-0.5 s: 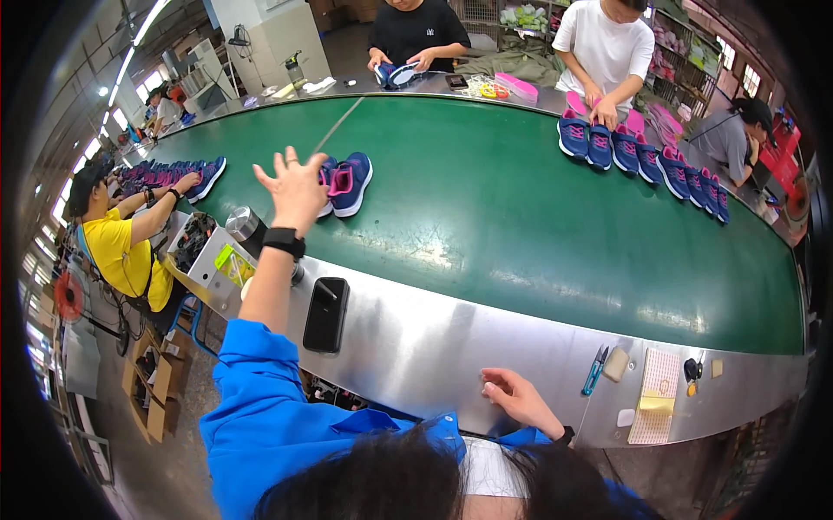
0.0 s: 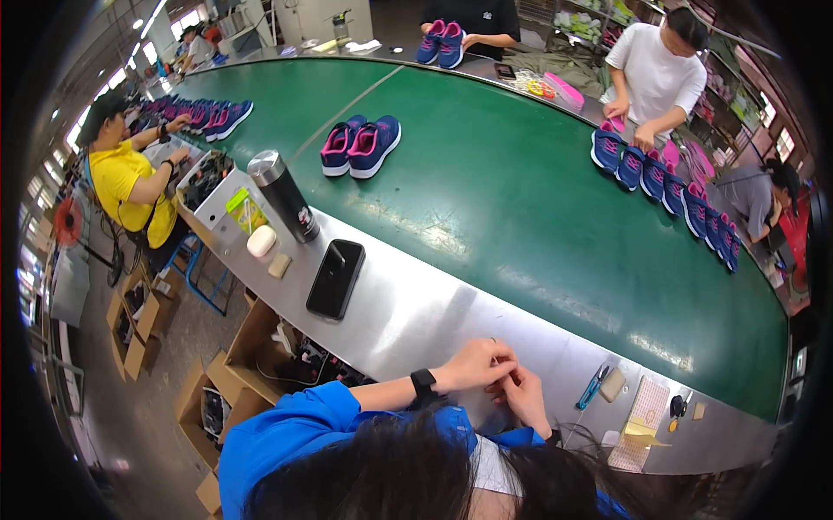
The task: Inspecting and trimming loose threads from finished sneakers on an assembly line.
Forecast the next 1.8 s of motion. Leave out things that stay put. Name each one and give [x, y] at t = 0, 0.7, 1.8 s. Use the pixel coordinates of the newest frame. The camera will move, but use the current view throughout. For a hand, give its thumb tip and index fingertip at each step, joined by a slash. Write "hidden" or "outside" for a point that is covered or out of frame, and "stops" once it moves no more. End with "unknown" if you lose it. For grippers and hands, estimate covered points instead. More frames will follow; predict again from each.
left hand: [510, 367]/[512, 362] [505, 362]/[507, 359] [359, 283]/[348, 256]

